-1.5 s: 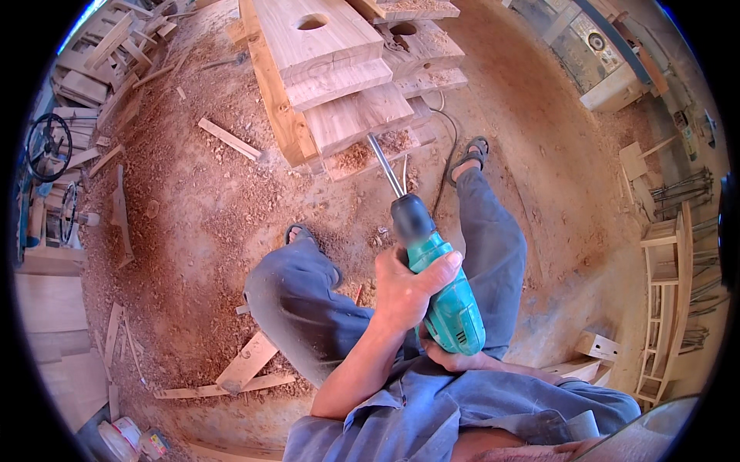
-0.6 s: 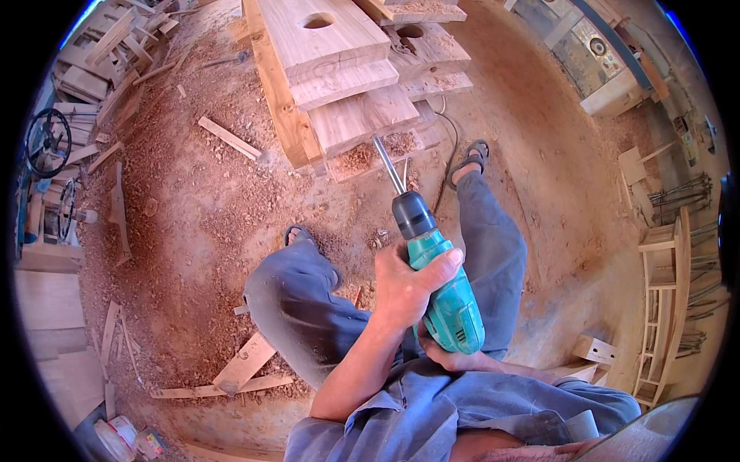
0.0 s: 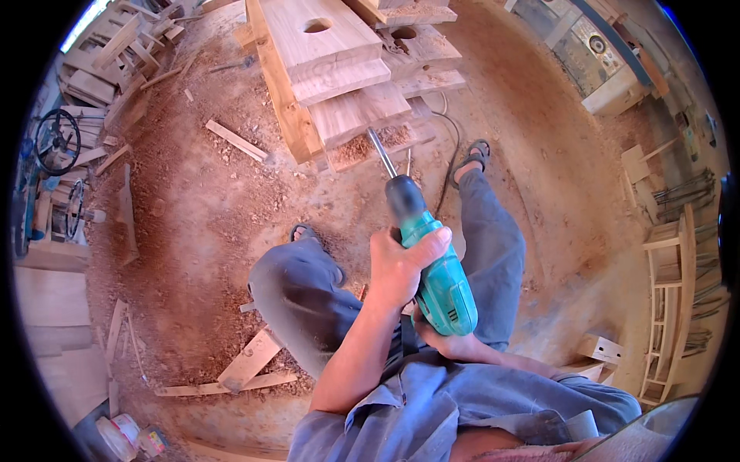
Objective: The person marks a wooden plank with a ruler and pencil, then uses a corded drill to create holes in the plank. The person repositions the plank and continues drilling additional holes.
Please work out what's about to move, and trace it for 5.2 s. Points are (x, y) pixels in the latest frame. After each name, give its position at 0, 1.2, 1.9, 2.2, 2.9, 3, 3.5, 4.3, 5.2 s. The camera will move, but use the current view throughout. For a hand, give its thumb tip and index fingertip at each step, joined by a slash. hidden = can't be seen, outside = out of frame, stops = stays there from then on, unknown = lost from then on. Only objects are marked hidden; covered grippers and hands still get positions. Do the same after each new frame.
teal corded electric drill: (434, 261) (433, 260) (429, 255) (437, 269) (432, 254) (433, 255) (431, 252) (423, 237) (433, 260)
left hand: (445, 232)/(438, 232) (444, 230)/(434, 232) (434, 225)/(426, 223) (446, 239)/(436, 235) (440, 220)/(434, 225) (440, 219)/(434, 224) (439, 216)/(431, 219) (430, 195)/(421, 202) (441, 222)/(432, 228)
right hand: (415, 329)/(414, 316) (414, 327)/(414, 314) (412, 323)/(412, 306) (420, 334)/(420, 316) (413, 327)/(412, 309) (414, 326)/(412, 311) (410, 322)/(410, 307) (405, 308)/(405, 294) (413, 329)/(415, 311)

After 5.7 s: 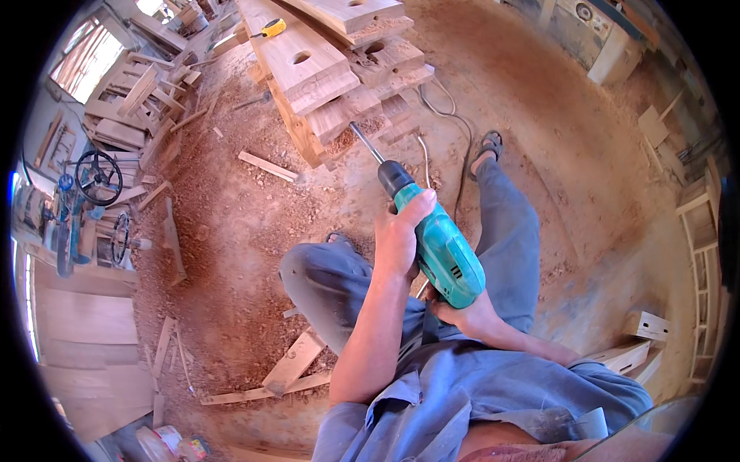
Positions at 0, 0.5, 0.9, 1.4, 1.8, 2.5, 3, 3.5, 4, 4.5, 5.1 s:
teal corded electric drill: (436, 234) (435, 235) (432, 238) (429, 241) (428, 242) (433, 246) (433, 249) (430, 244) (412, 215) (436, 247) (427, 238)
left hand: (428, 193)/(429, 202) (424, 193)/(426, 201) (419, 191)/(424, 202) (408, 192)/(417, 202) (409, 193)/(417, 204) (470, 237)/(453, 208) (470, 236)/(448, 233) (464, 224)/(446, 224) (446, 186)/(429, 190) (475, 215)/(452, 221) (464, 201)/(443, 208)
right hand: (431, 307)/(431, 287) (430, 307)/(431, 288) (428, 309)/(430, 290) (425, 311)/(426, 293) (424, 311)/(425, 295) (425, 312)/(426, 294) (421, 316)/(422, 300) (415, 314)/(416, 294) (401, 289)/(402, 275) (421, 318)/(421, 296) (411, 306)/(413, 295)

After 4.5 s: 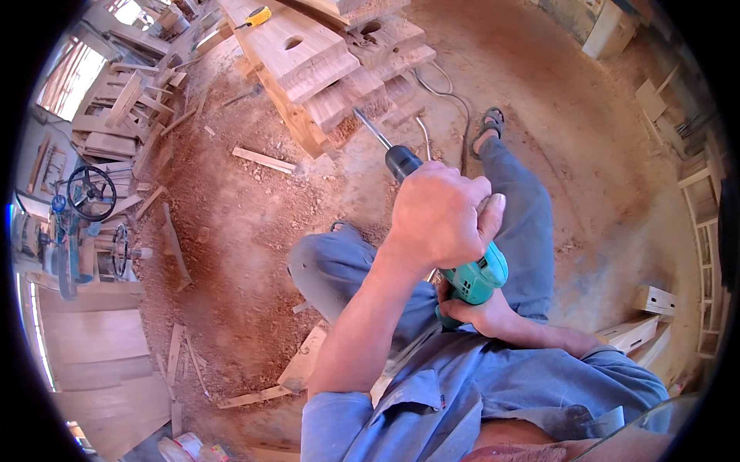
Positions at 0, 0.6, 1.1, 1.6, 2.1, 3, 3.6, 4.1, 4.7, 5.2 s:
teal corded electric drill: (454, 234) (444, 225) (443, 231) (447, 229) (436, 215) (425, 200) (437, 220) (425, 207) (434, 218) (429, 210)
left hand: (495, 199)/(471, 206) (482, 185)/(460, 193) (480, 191)/(454, 199) (482, 185)/(460, 194) (477, 167)/(454, 174) (464, 147)/(444, 161) (472, 161)/(451, 170) (465, 155)/(443, 165) stops
right hand: (441, 308)/(440, 286) (431, 297)/(431, 285) (425, 300)/(426, 285) (432, 302)/(433, 286) (426, 287)/(425, 273) (423, 278)/(423, 268) (421, 284)/(422, 275) (418, 281)/(418, 273) stops

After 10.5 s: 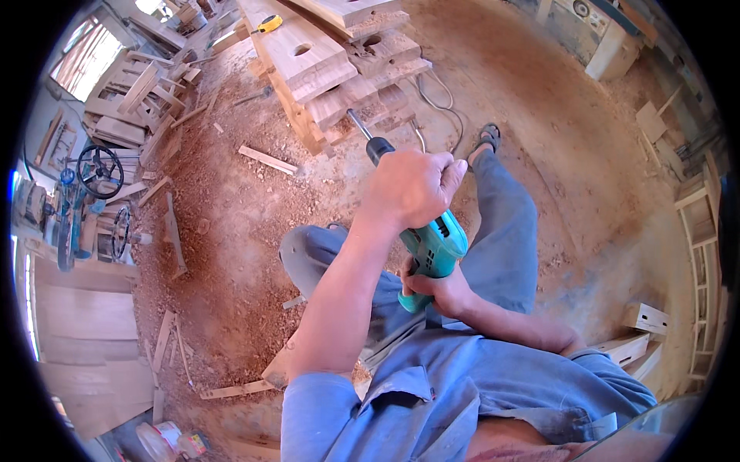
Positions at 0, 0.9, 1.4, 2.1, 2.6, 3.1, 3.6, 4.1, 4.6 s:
teal corded electric drill: (423, 217) (475, 216) (498, 185) (514, 183) (496, 201) (488, 206) (488, 211) (486, 211) (484, 219)
left hand: (454, 159)/(438, 168) (539, 198)/(512, 193) (559, 178)/(534, 171) (501, 127)/(519, 140) (503, 161)/(499, 162) (482, 153)/(486, 167) (480, 152)/(485, 171) (470, 150)/(482, 172) (441, 157)/(474, 159)
right hand: (403, 275)/(404, 266) (450, 280)/(449, 250) (468, 249)/(465, 210) (484, 253)/(481, 212) (478, 255)/(466, 226) (475, 262)/(461, 229) (472, 264)/(458, 231) (471, 266)/(458, 235) (478, 284)/(455, 256)

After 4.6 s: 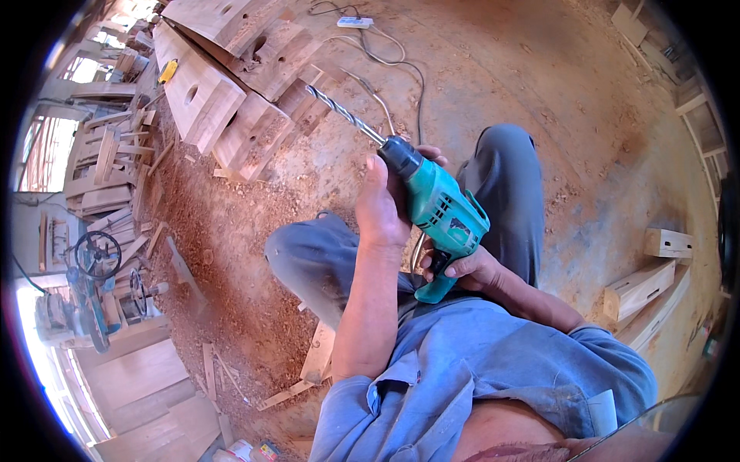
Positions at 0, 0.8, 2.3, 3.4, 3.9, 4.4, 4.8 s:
teal corded electric drill: (441, 204) (428, 221) (448, 252) (429, 259) (407, 273) (400, 268) (401, 245)
left hand: (361, 155)/(407, 139) (364, 180)/(386, 157) (437, 207)/(429, 170) (427, 188)/(413, 162) (411, 237)/(387, 181) (407, 238)/(395, 203) (368, 178)/(365, 153)
right hand: (452, 276)/(425, 245) (445, 286)/(419, 255) (443, 234)/(433, 225) (410, 259)/(413, 233) (402, 282)/(399, 254) (394, 289)/(392, 261) (400, 252)/(393, 224)

